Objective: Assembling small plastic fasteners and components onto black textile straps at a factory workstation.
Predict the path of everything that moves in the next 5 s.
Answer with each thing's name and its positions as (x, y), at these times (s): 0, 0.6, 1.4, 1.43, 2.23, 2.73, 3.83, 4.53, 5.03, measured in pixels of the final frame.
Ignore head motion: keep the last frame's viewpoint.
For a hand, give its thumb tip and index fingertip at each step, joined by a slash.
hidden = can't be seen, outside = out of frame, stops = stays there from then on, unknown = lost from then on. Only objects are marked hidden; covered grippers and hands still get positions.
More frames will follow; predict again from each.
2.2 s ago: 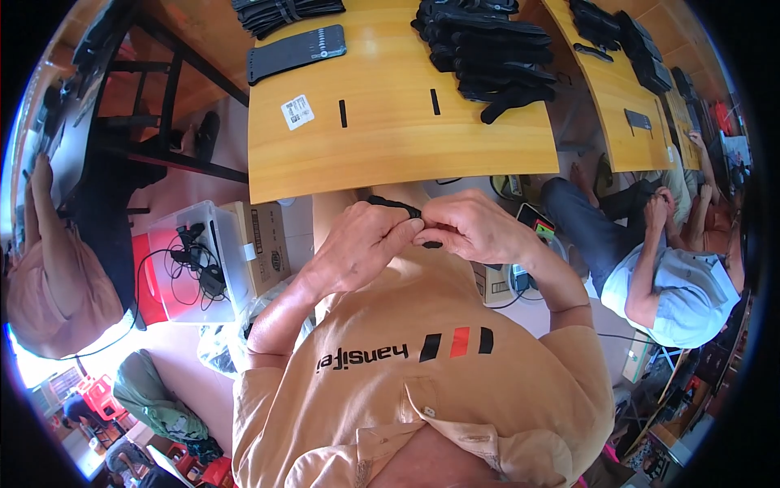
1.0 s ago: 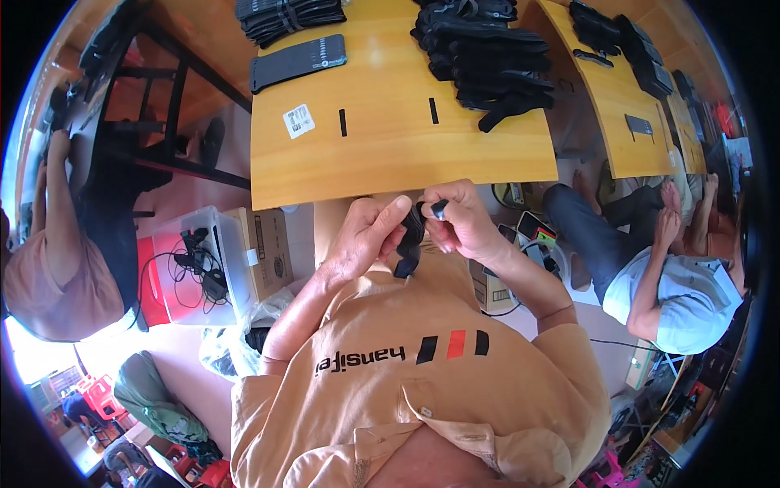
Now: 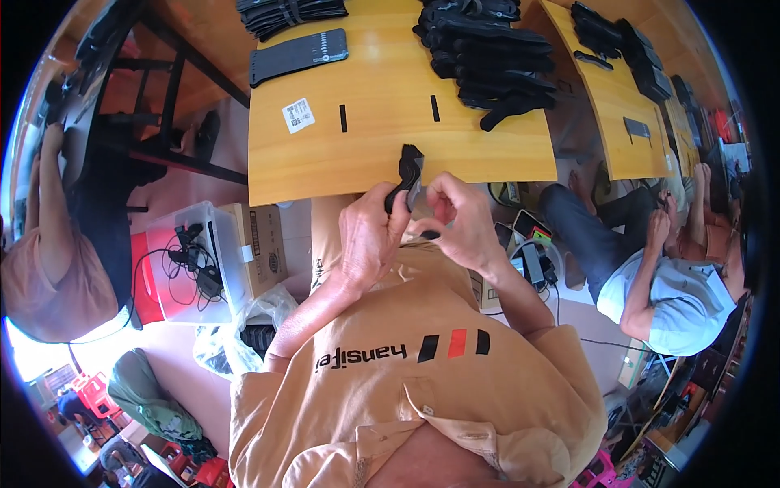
small stack of black straps: (406, 181) (415, 204) (402, 206) (397, 207) (370, 195) (240, 222) (280, 121) stops
black strap with white logo: hidden hidden (436, 205) (439, 198) (396, 202) (551, 123) (399, 173) (389, 124) (386, 103)
left hand: (402, 196)/(397, 197) (400, 236)/(416, 229) (358, 268)/(387, 244) (356, 267)/(385, 246) (368, 219)/(378, 222) (255, 236)/(267, 245) (404, 186)/(396, 195) (347, 126)/(344, 133) (350, 103)/(346, 108)
right hand: (406, 219)/(439, 206) (409, 230)/(415, 225) (460, 204)/(457, 201) (469, 194)/(467, 191) (429, 191)/(427, 190) (580, 119)/(573, 129) (440, 168)/(431, 149) (442, 123)/(436, 116) (442, 102)/(440, 98)

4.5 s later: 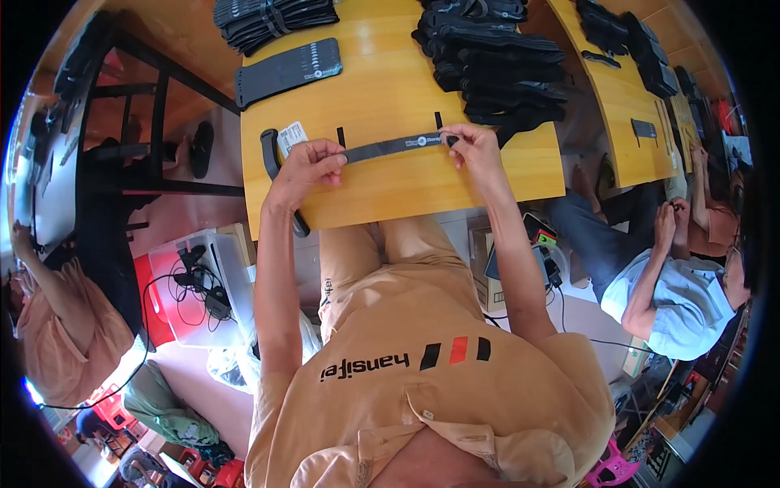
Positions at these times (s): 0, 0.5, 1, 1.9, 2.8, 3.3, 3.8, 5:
small stack of black straps: (272, 165) (272, 165) (272, 165) (272, 165) (272, 165) (269, 181) (279, 223) (320, 235)
black strap with white logo: (390, 146) (385, 118) stops
left hand: (346, 152)/(343, 159) (347, 121)/(343, 126) (343, 122)/(339, 123) (335, 127)/(333, 123) (281, 147)/(279, 144) (287, 176)/(260, 170) (299, 175)/(299, 171) (382, 220)/(365, 192)
right hand: (446, 140)/(439, 133) (444, 114)/(443, 109) (444, 113)/(443, 109) (444, 114)/(442, 111) (492, 138)/(492, 129) (498, 128)/(500, 116) (368, 228)/(365, 192) (407, 231)/(405, 224)

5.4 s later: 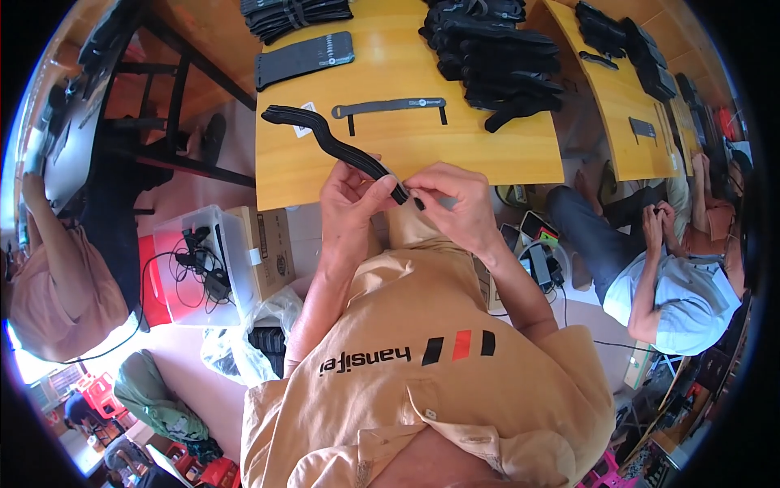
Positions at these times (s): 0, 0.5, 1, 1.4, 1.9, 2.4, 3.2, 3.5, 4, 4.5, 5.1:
small stack of black straps: (338, 149) (341, 146) (349, 153) (347, 153) (343, 150) (337, 151) (353, 154) (362, 163) (356, 167) (338, 214) (347, 176)
left hand: (389, 178)/(378, 156) (386, 174)/(377, 156) (387, 179)/(383, 162) (383, 176)/(380, 159) (383, 173)/(379, 156) (383, 175)/(377, 157) (384, 195)/(385, 172) (380, 200)/(390, 179) (384, 205)/(380, 213) (356, 236)/(361, 249) (358, 208)/(364, 231)
right hand: (419, 191)/(410, 182) (416, 195)/(411, 184) (423, 187)/(417, 180) (420, 195)/(413, 187) (420, 191)/(413, 181) (418, 192)/(410, 183) (403, 215)/(408, 211) (407, 223)/(408, 223) (390, 222)/(394, 220) (370, 232)/(384, 241) (363, 217)/(371, 207)

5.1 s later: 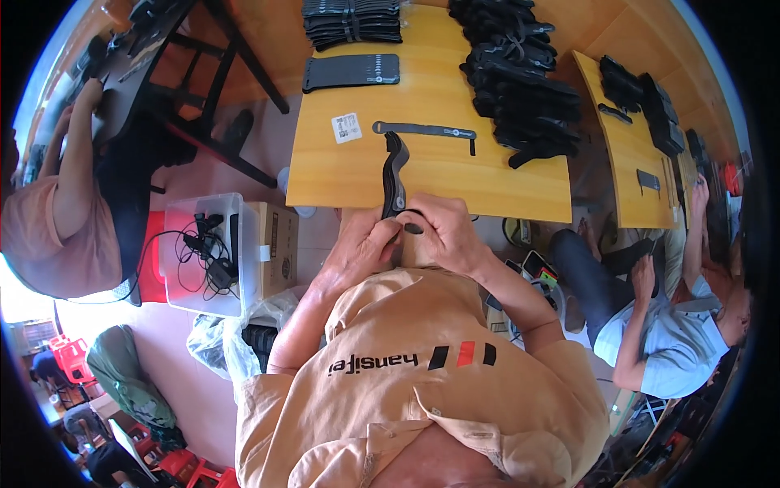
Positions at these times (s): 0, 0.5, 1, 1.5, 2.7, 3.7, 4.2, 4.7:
small stack of black straps: (394, 183) (402, 219) (308, 239) (323, 151) (323, 143) stops
black strap with white logo: hidden (440, 189) (600, 39) (580, 99) (420, 167) (422, 145) stops
left hand: (394, 216)/(394, 238) (366, 245)/(353, 274) (267, 291)/(272, 308) (329, 178)/(349, 203) (381, 168)/(377, 172) (379, 140)/(375, 143) stops
right hand: (398, 223)/(405, 217) (483, 161)/(481, 177) (622, 50)/(624, 77) (606, 102)/(595, 86) (476, 176)/(471, 168) (475, 152)/(474, 148) stops

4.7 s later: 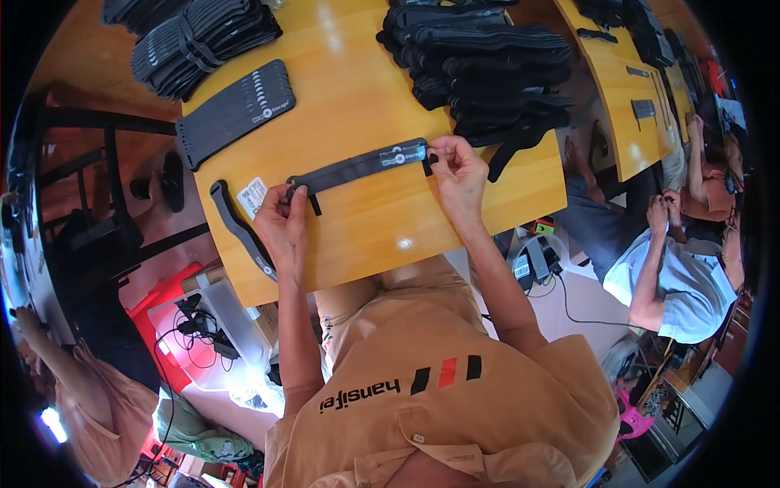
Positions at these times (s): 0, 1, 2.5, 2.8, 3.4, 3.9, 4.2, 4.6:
black strap with white logo: (360, 168) (359, 167) (358, 166) (357, 167) (360, 169) (360, 169) (359, 170) (354, 196)
left hand: (301, 188)/(297, 193) (300, 185)/(296, 190) (298, 184)/(291, 189) (301, 179)/(291, 190) (289, 176)/(275, 176) (369, 189)/(338, 150) unknown
right hand: (433, 152)/(434, 143) (429, 149)/(435, 145) (428, 147)/(433, 146) (431, 146)/(434, 144) (429, 140)/(429, 136) (386, 186)/(388, 147) (390, 183)/(401, 142) (418, 178)/(423, 150)

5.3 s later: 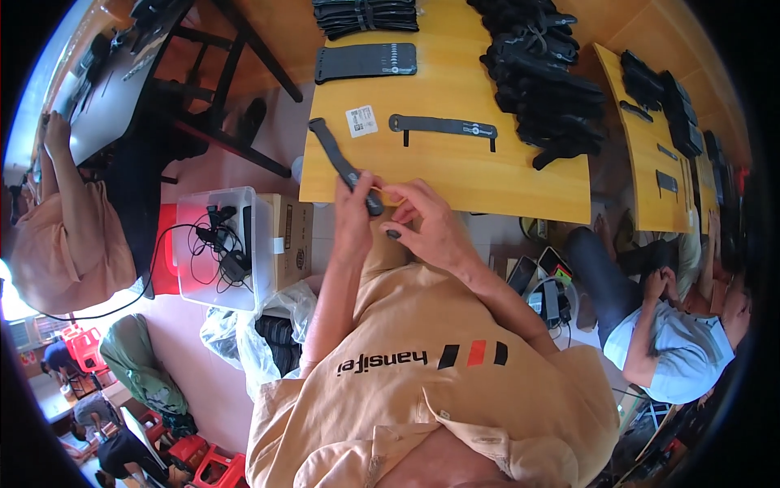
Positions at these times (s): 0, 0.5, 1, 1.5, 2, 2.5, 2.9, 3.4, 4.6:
small stack of black straps: (342, 167) (376, 170) (387, 167) (386, 169) (389, 169) (400, 168) (409, 169) (394, 165) (352, 189)
left hand: (366, 173)/(365, 177) (414, 188)/(415, 182) (430, 191)/(425, 187) (436, 194)/(427, 190) (440, 198)/(430, 191) (444, 201)/(439, 199) (440, 199)/(442, 202) (442, 209)/(440, 190) (384, 223)/(383, 234)
right hand: (394, 220)/(390, 196) (434, 203)/(431, 186) (452, 210)/(448, 201) (454, 212)/(452, 206) (457, 214)/(457, 210) (460, 219)/(461, 219) (458, 220)/(461, 224) (460, 215)/(460, 209) (397, 219)/(394, 214)

